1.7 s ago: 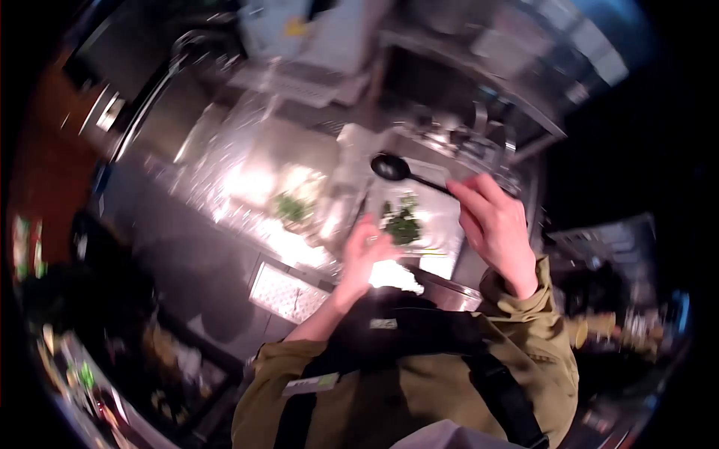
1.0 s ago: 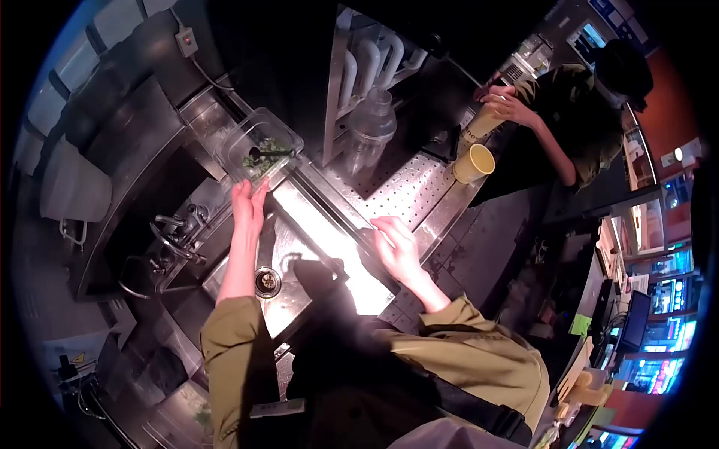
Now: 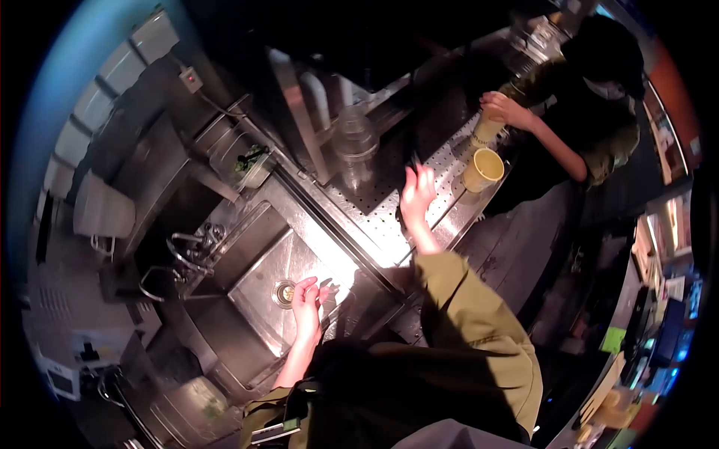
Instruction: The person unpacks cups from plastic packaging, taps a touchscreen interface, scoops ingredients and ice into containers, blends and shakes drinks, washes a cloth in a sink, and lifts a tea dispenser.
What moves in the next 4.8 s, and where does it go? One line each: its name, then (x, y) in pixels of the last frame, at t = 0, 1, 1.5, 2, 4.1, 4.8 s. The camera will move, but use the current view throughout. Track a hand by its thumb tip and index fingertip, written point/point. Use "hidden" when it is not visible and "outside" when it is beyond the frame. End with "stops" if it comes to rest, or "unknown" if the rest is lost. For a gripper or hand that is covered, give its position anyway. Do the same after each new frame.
clear blender jar: (189, 412) (189, 412) (189, 412) (189, 429) hidden hidden
black square blender lid: (418, 171) (173, 440) (171, 444) (178, 428) hidden hidden
left hand: (313, 286)/(313, 280) (172, 447)/(166, 434) (162, 445)/(145, 436) (155, 419)/(137, 404) unknown
right hand: (412, 174)/(415, 170) outside (155, 434)/(144, 422) (162, 416)/(154, 394) unknown

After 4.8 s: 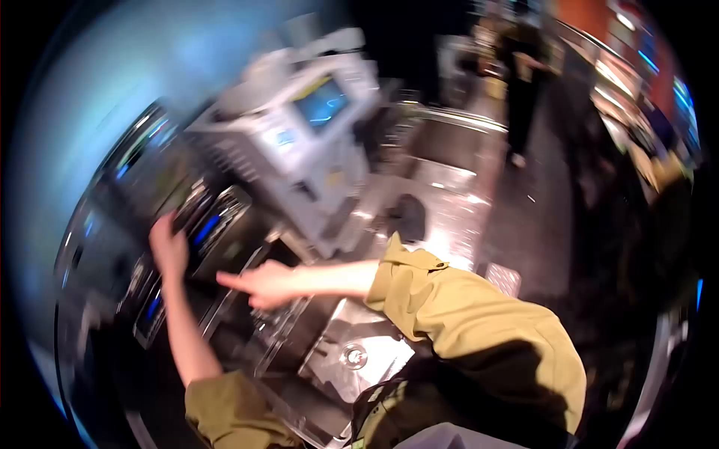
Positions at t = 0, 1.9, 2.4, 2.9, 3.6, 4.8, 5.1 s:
yellow paper cup: hidden hidden (487, 95) (419, 205) (406, 200) (399, 222) (399, 222)
dark gray cloth: (407, 217) hidden (449, 177) (458, 203) (369, 291) (455, 155) (447, 150)

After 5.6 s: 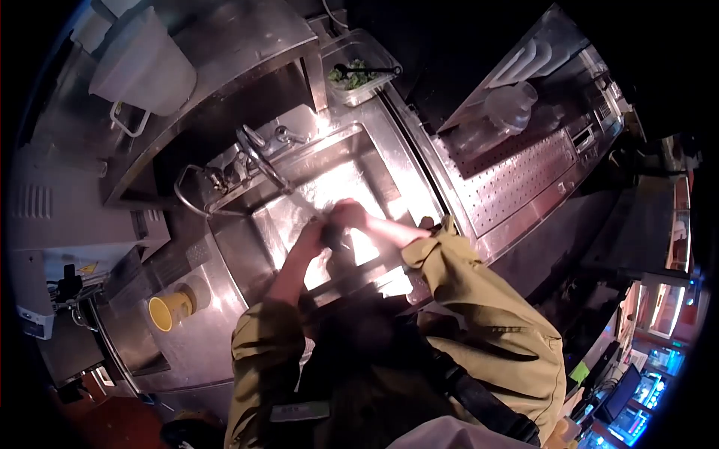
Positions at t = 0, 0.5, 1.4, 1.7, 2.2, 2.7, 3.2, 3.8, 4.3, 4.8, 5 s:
dark gray cloth: (335, 230) (335, 231) (327, 225) (327, 226) (321, 238) (339, 243) (319, 204) (316, 232) (330, 269) (333, 264) (325, 257)
left hand: (329, 216)/(338, 216) (332, 222)/(319, 200) (308, 205)/(321, 205) (314, 218)/(317, 219) (302, 222)/(325, 225) (325, 230)/(336, 230) (323, 209)/(327, 209) (333, 220)/(334, 221) (317, 241)/(339, 249) (314, 261)/(330, 268) (313, 259)/(328, 264)
right hand: (330, 217)/(332, 219) (335, 214)/(327, 211) (336, 246)/(327, 230) (346, 216)/(338, 210) (319, 227)/(318, 231) (336, 214)/(343, 224) (297, 148)/(299, 130) (336, 253)/(336, 224) (325, 308)/(317, 276) (306, 277)/(308, 230) (301, 260)/(316, 242)

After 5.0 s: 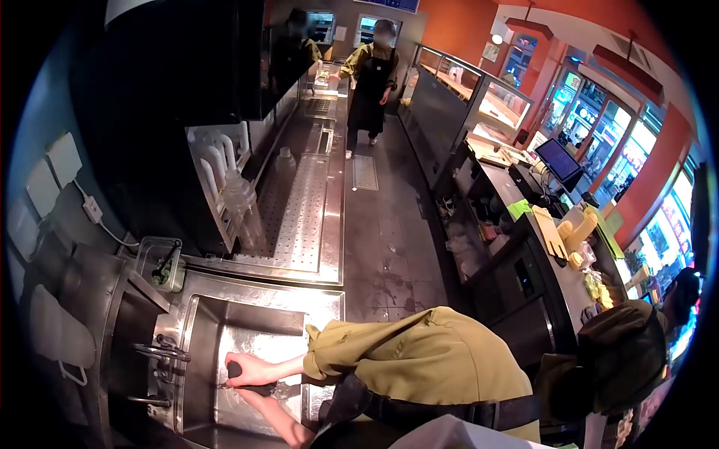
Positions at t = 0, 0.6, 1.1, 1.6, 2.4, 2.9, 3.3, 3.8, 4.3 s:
dark gray cloth: (252, 378) (253, 380) (269, 395) (273, 365) (282, 314) (297, 264) (293, 261) (288, 255) (287, 267)
left hand: (256, 392)/(268, 386) (234, 384)/(232, 385) (266, 385)/(266, 381) (306, 385)/(302, 387) (266, 316)/(274, 335) (333, 249)/(321, 237) (318, 229)/(303, 221) (305, 206)/(291, 201) (298, 181)/(288, 180)
right hand: (230, 386)/(229, 370) (223, 370)/(232, 377) (222, 398)/(239, 398) (205, 368)/(219, 375) (314, 269)/(314, 274) (331, 239)/(325, 238) (345, 89)/(339, 86) outside outside

